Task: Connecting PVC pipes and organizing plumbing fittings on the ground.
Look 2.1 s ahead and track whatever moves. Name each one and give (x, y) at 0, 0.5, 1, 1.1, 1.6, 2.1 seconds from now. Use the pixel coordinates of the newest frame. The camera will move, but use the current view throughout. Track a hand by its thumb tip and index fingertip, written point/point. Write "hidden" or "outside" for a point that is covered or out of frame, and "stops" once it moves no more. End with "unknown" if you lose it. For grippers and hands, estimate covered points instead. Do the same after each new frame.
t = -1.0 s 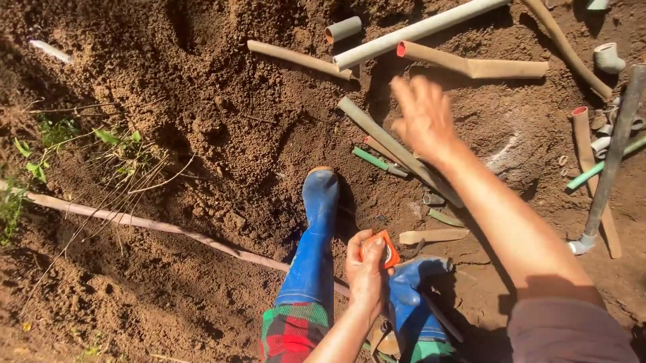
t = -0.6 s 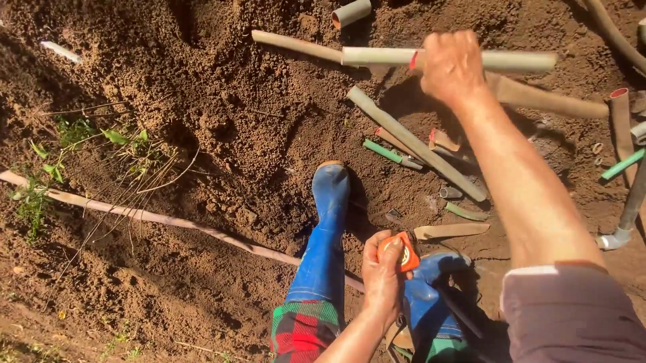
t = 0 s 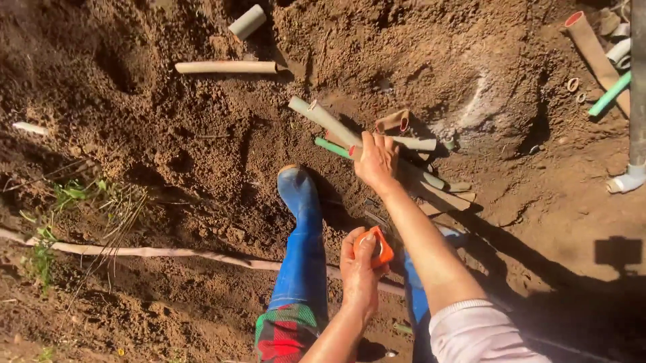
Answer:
orange tape measure: (376, 247) (371, 236) (353, 281) (372, 281) (416, 295) (565, 337)
bunch of grey and tan PVC pipes: (376, 156) (392, 173) (523, 271) (507, 298) outside (588, 360)
left hand: (369, 235)/(365, 231) (388, 225)/(380, 219) (367, 275)/(344, 257) (383, 279)/(360, 260) (430, 304)/(416, 280) (490, 339)/(477, 326)
right hand: (355, 154)/(360, 139) (389, 165)/(397, 151) (499, 283)/(522, 285) (495, 302)/(509, 302) outside outside

